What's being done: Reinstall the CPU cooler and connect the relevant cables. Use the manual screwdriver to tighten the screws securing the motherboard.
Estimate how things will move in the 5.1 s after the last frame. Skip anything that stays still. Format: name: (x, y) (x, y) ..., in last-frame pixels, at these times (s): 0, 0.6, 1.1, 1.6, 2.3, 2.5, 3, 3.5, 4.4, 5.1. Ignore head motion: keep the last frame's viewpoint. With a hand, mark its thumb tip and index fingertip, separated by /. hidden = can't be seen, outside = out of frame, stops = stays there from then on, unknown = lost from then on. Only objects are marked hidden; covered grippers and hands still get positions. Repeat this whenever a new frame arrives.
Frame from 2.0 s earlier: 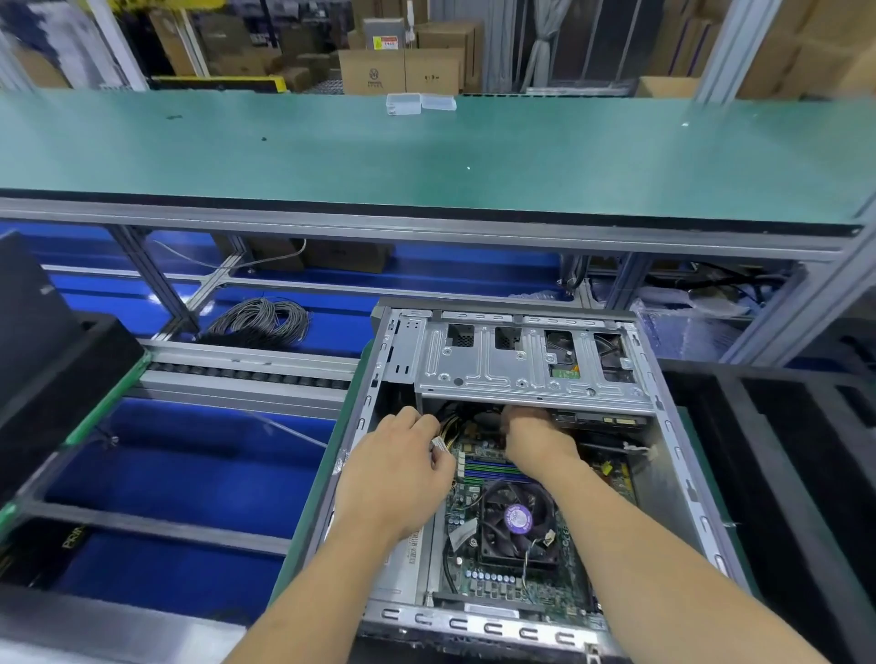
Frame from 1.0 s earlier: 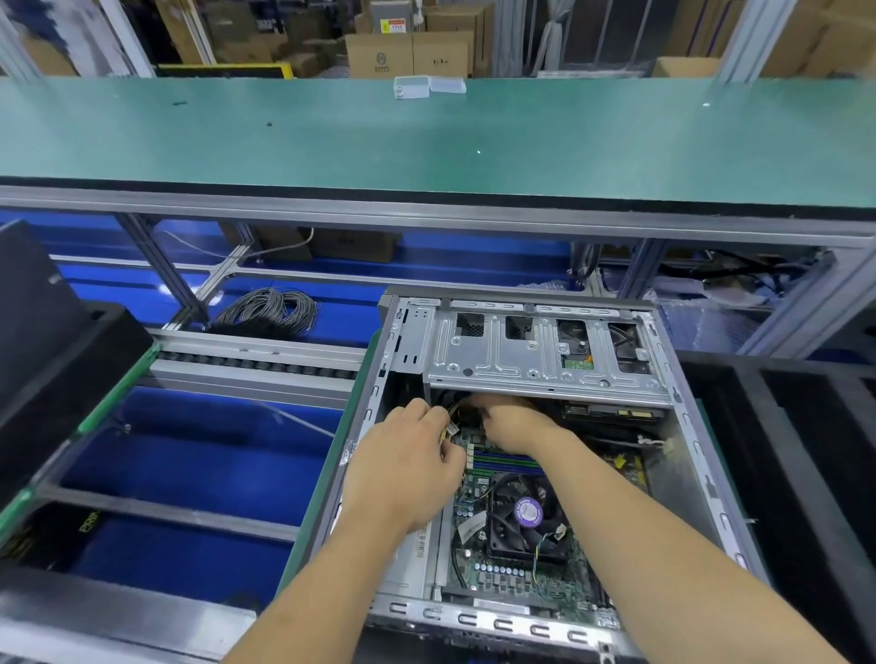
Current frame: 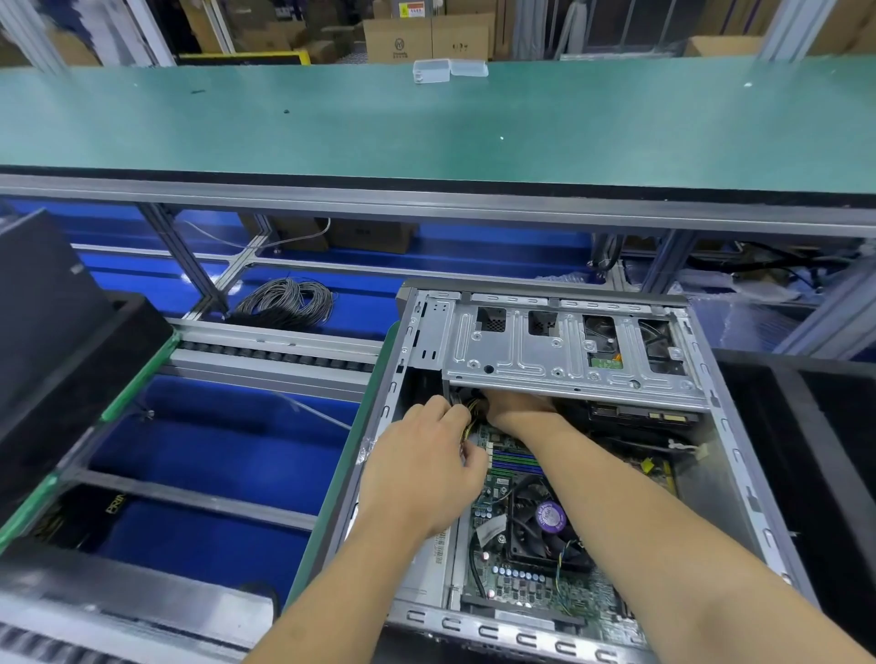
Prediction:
yellow and black power cable bundle: (472, 424) (471, 424) (469, 430) (475, 415) (475, 419) (475, 421) (475, 424) (479, 452) (481, 442) (481, 442)
left hand: (472, 436)/(467, 424) (474, 437)/(467, 426) (471, 436)/(466, 428) (471, 437)/(466, 429) (470, 439)/(466, 435) (470, 437)/(465, 437) (476, 434)/(468, 441) (455, 439)/(449, 467) (446, 431)/(443, 451) (469, 432)/(453, 454)
right hand: (489, 403)/(479, 403) (483, 403)/(479, 402) (500, 411)/(484, 411) (502, 423)/(489, 411) (468, 432)/(465, 435) (461, 429)/(466, 438) (506, 437)/(491, 440) outside/(851, 494) outside outside

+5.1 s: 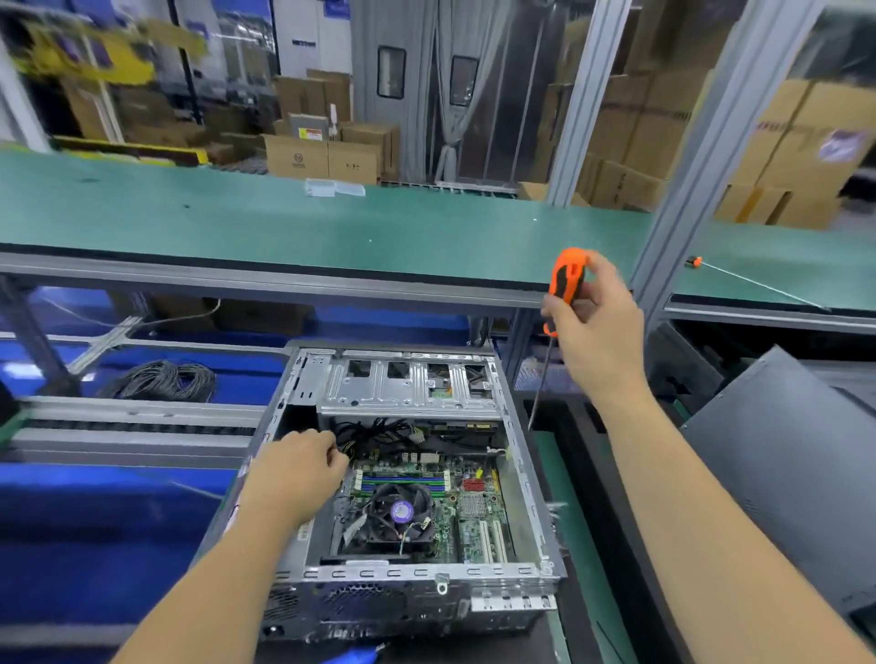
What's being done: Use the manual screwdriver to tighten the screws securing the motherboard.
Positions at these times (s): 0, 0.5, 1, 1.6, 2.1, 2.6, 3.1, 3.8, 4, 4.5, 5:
orange and black screwdriver: (556, 315) (423, 251) (392, 251) (340, 326) (352, 329) stops
left hand: (333, 449)/(320, 468) (339, 467)/(315, 487) stops
right hand: (546, 301)/(563, 259) (428, 230)/(450, 180) (393, 228)/(406, 178) (334, 314)/(323, 264) (351, 317)/(342, 273) (342, 317)/(333, 274) stops

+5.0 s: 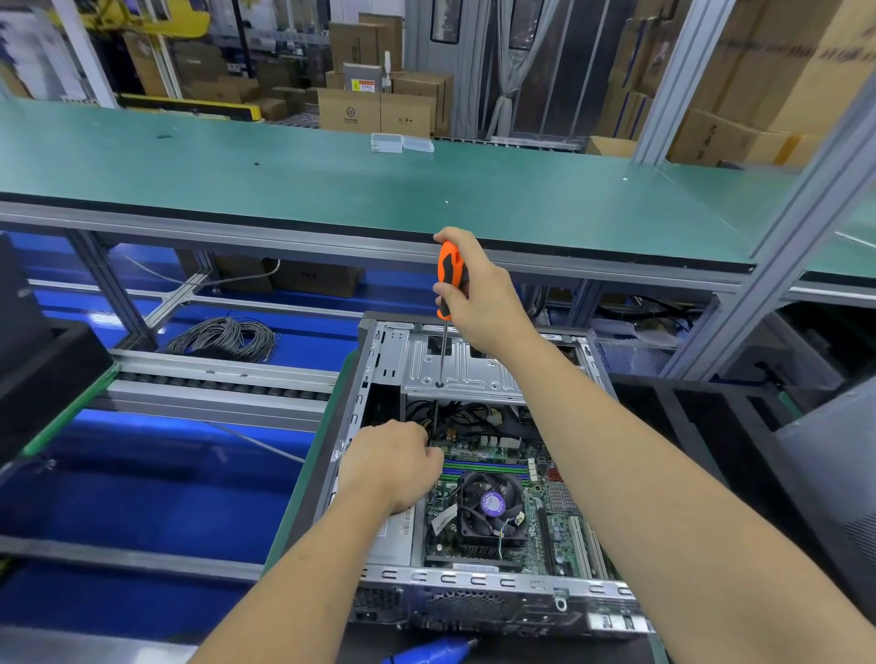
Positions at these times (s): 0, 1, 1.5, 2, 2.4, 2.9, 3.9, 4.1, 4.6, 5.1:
left hand: (426, 448)/(409, 468) (447, 371)/(451, 378) (448, 369)/(450, 378) (448, 369)/(450, 378) (446, 368)/(448, 376) (448, 369)/(450, 375) (449, 368)/(453, 369) (408, 373)/(413, 356) (350, 406)/(345, 436) (350, 405)/(348, 434)
right hand: (441, 287)/(435, 238) (446, 292)/(445, 245) (443, 292)/(444, 247) (442, 291)/(443, 245) (440, 291)/(441, 245) (441, 291)/(443, 245) (429, 251)/(468, 254) (432, 273)/(451, 263) (425, 277)/(448, 270) (422, 267)/(449, 267)

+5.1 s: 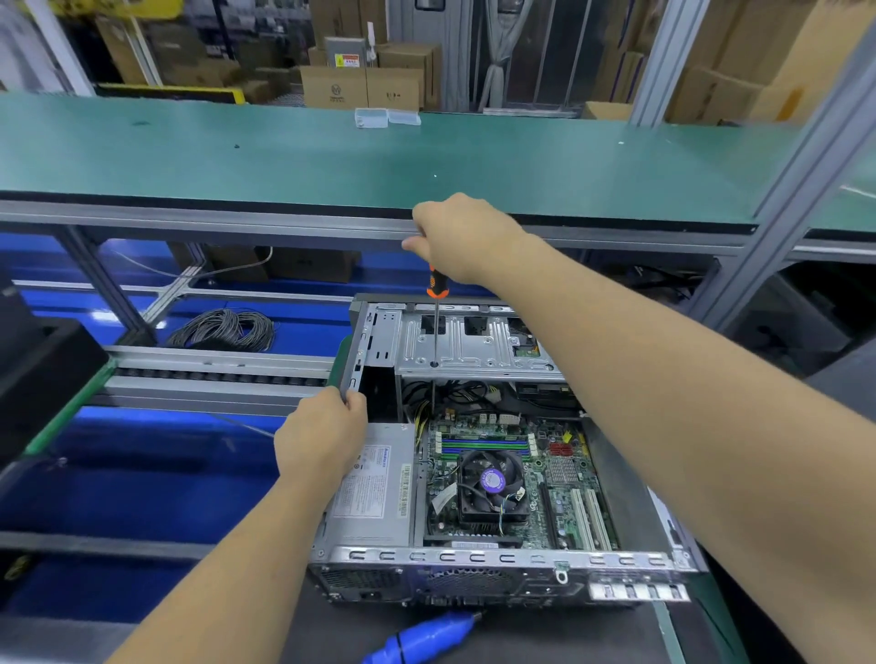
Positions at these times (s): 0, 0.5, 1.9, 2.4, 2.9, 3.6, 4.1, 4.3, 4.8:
left hand: (343, 389)/(343, 419) (342, 393)/(343, 420) (372, 373)/(348, 395) stops
right hand: (407, 242)/(435, 241) (415, 237)/(400, 237) (439, 250)/(429, 251) (424, 266)/(442, 256) (419, 262)/(429, 257) (429, 273)/(445, 254) (414, 273)/(435, 252) (420, 273)/(426, 251) (425, 272)/(429, 250)

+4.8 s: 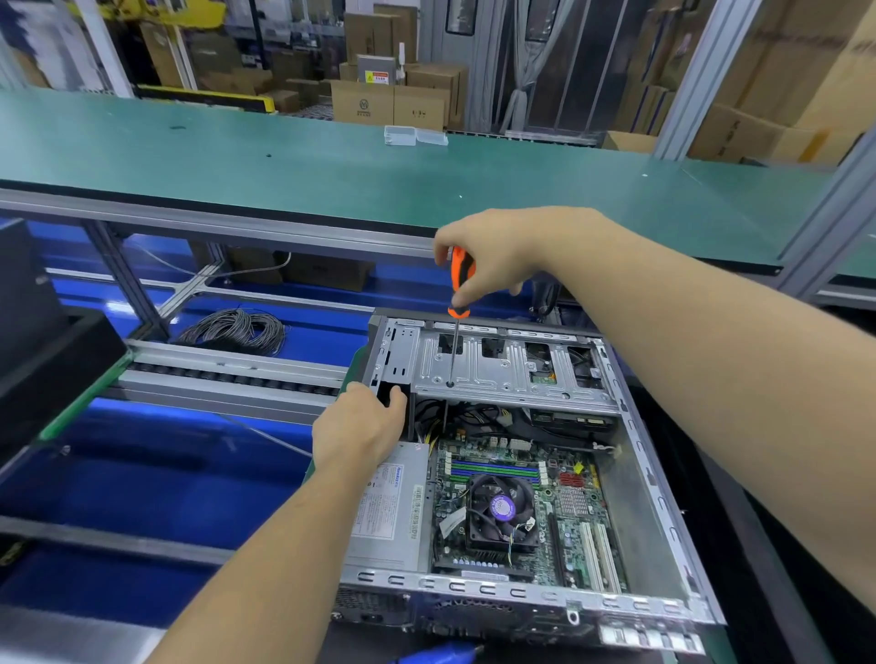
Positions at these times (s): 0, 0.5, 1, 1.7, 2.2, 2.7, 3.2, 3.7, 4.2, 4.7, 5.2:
orange and black screwdriver: (458, 304) (459, 305) (453, 303) (475, 271) (488, 235) (487, 228) (491, 209) (536, 183) (494, 312) (482, 335) (478, 339)
left hand: (390, 386)/(364, 408) (389, 386)/(363, 409) (390, 385)/(364, 407) (394, 390)/(373, 392) (468, 438)/(485, 447) (440, 409)/(464, 408) (471, 445)/(486, 431) (436, 405)/(453, 386) (403, 437)/(409, 447) stops
right hand: (452, 294)/(457, 273) (440, 289)/(459, 273) (447, 272)/(443, 239) (469, 270)/(485, 174) (480, 227)/(507, 125) (477, 222)/(502, 121) (482, 195)/(512, 86) (524, 169)/(571, 28) (481, 298)/(505, 218) (470, 325)/(489, 255) (465, 329)/(482, 262)

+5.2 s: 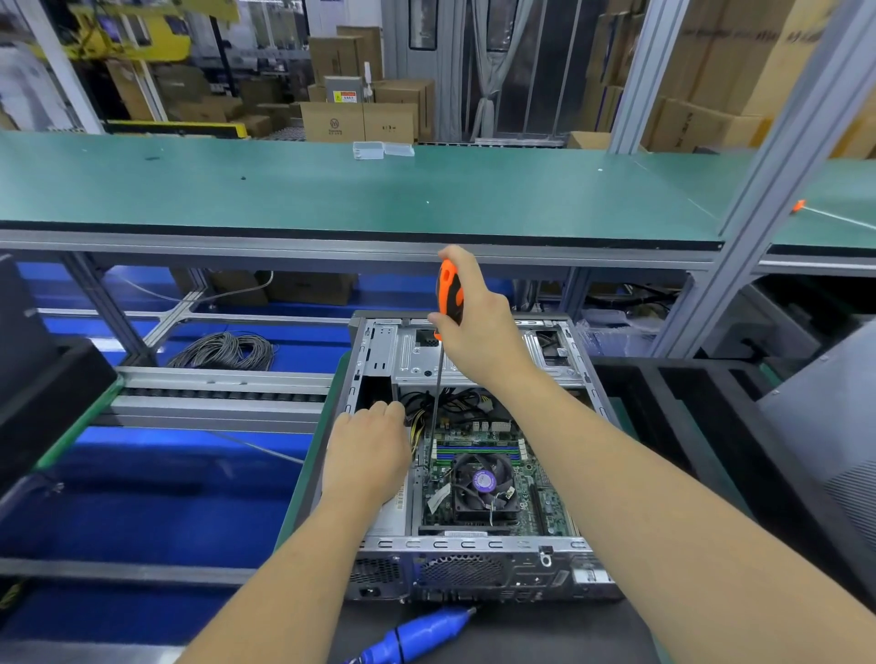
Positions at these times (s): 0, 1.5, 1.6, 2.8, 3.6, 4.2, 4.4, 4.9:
orange and black screwdriver: (443, 324) (429, 337) (421, 337) (420, 336) (431, 342) (448, 335) (446, 331) (436, 333)
right hand: (432, 317)/(439, 255) (389, 263)/(431, 279) (384, 275)/(417, 279) (383, 297)/(415, 285) (396, 324)/(436, 309) (418, 308)/(457, 300) (416, 310)/(455, 300) (408, 303)/(441, 298)

